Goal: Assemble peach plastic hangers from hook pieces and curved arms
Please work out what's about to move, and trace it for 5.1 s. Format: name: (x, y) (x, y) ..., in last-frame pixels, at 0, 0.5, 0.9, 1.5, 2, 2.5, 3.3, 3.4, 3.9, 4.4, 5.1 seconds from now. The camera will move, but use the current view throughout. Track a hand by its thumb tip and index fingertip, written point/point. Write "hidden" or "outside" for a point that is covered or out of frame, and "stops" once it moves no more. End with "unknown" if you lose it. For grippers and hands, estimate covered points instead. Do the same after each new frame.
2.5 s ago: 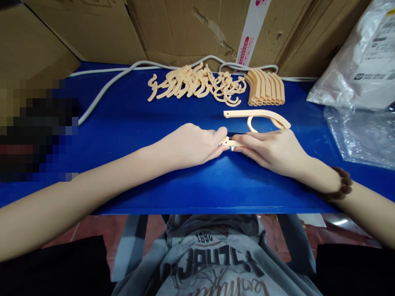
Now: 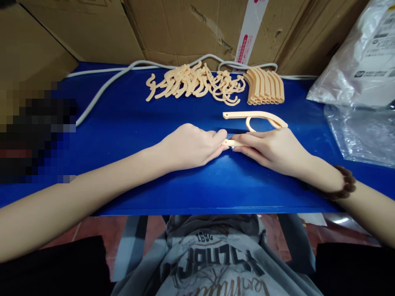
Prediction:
peach folding hanger with hook: (262, 124) (263, 122) (262, 123) (262, 123) (261, 123) (267, 115) (267, 115) (267, 115) (263, 119) stops
left hand: (224, 144)/(210, 145) (226, 142)/(215, 140) (217, 145)/(213, 146) (215, 146)/(212, 146) (216, 147)/(213, 147) (216, 136)/(210, 136) (216, 140)/(212, 137) (216, 140)/(212, 136) (217, 142)/(211, 139) (227, 144)/(211, 138) (225, 144)/(213, 139)
right hand: (237, 147)/(233, 142) (237, 146)/(232, 140) (238, 147)/(231, 140) (238, 148)/(227, 140) (236, 151)/(228, 143) (239, 144)/(231, 133) (239, 145)/(231, 132) (239, 145)/(230, 133) (237, 146)/(229, 135) stops

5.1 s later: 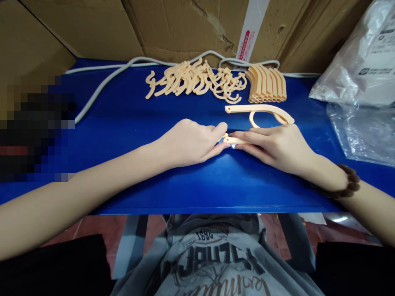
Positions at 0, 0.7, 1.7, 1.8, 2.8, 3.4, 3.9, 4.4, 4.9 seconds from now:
peach folding hanger with hook: (265, 118) (266, 117) (266, 117) (266, 117) (266, 117) (266, 114) (267, 110) (256, 116) (253, 118)
left hand: (226, 143)/(213, 137) (224, 143)/(215, 139) (226, 143)/(215, 139) (227, 143)/(216, 139) (228, 140)/(216, 138) (229, 141)/(217, 139) (225, 137)/(220, 132) (222, 134)/(217, 126) (225, 137)/(220, 131)
right hand: (239, 144)/(230, 135) (239, 145)/(229, 136) (238, 146)/(229, 136) (238, 146)/(229, 136) (241, 145)/(229, 136) (240, 145)/(228, 136) (241, 143)/(229, 127) (264, 112)/(256, 114) (252, 121)/(248, 123)

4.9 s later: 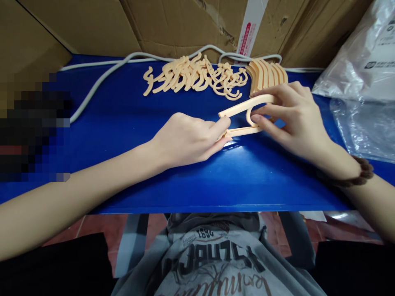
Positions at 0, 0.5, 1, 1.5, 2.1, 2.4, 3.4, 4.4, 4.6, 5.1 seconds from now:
peach folding hanger with hook: (254, 114) (252, 125) (254, 132) (253, 132) (253, 132) (253, 129) (255, 130) (253, 130) stops
small curved peach clip piece: (223, 135) (223, 145) (223, 161) (221, 164) (220, 173) (220, 162) (222, 137) (223, 143) (224, 141) (236, 134)
left hand: (226, 134)/(220, 128) (232, 146)/(220, 140) (232, 161)/(220, 155) (233, 155)/(221, 152) (236, 174)/(229, 157) (234, 146)/(230, 143) (223, 146)/(227, 149) (236, 176)/(233, 154) (230, 157)/(236, 149) (228, 157)/(235, 151)
right hand: (253, 118)/(249, 120) (250, 122)/(244, 125) (248, 123)/(243, 121) (248, 125)/(241, 124) (247, 125)/(239, 120) (248, 124)/(238, 120) (249, 123)/(243, 118) (247, 126)/(239, 121) stops

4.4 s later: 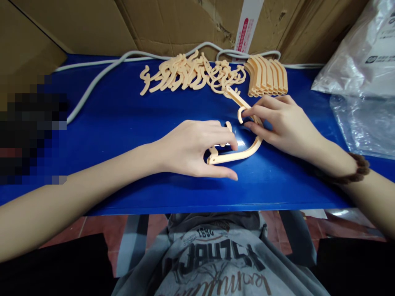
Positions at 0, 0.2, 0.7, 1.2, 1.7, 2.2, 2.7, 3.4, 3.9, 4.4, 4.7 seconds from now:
small curved peach clip piece: (221, 141) (222, 140) (234, 132) (237, 132) (237, 133) (238, 133) (237, 133) hidden hidden hidden (233, 140)
left hand: (235, 175)/(231, 152) (228, 156)/(235, 148) (227, 156)/(234, 150) (227, 154)/(234, 148) (228, 154)/(234, 149) (226, 153)/(233, 149) (226, 154)/(233, 149) (227, 154)/(234, 149) (229, 155)/(233, 149) (228, 154)/(233, 149) (225, 149)/(237, 148)
right hand: (246, 124)/(238, 119) (246, 124)/(237, 119) (246, 124)/(236, 118) (245, 125)/(236, 119) (244, 126)/(236, 121) (244, 127)/(235, 123) (244, 127)/(235, 124) (244, 129)/(234, 124) (243, 129)/(233, 125) (243, 128)/(233, 123) (251, 128)/(240, 131)

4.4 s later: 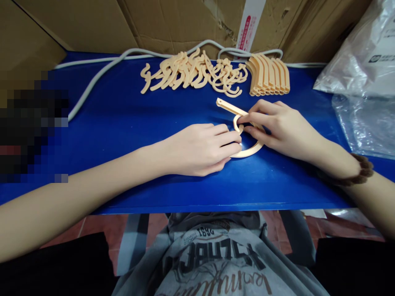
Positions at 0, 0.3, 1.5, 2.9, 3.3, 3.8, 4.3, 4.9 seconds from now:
peach folding hanger with hook: (248, 130) (248, 130) (246, 141) (225, 139) (222, 138) (220, 138) (223, 150) (235, 191)
small curved peach clip piece: hidden (235, 139) hidden (229, 113) (227, 113) (229, 113) (236, 129) (237, 147)
left hand: (229, 154)/(235, 149) (227, 149)/(238, 148) (228, 136)/(236, 138) (232, 125)/(225, 114) (234, 130)/(227, 113) (232, 119)/(230, 103) (239, 134)/(243, 114) (238, 127)/(240, 130)
right hand: (245, 128)/(234, 123) (253, 127)/(242, 131) (250, 136)/(240, 138) (246, 145)/(233, 144) (241, 149)/(231, 144) (239, 143)/(248, 136) (242, 123)/(245, 133) (239, 125)/(249, 142)

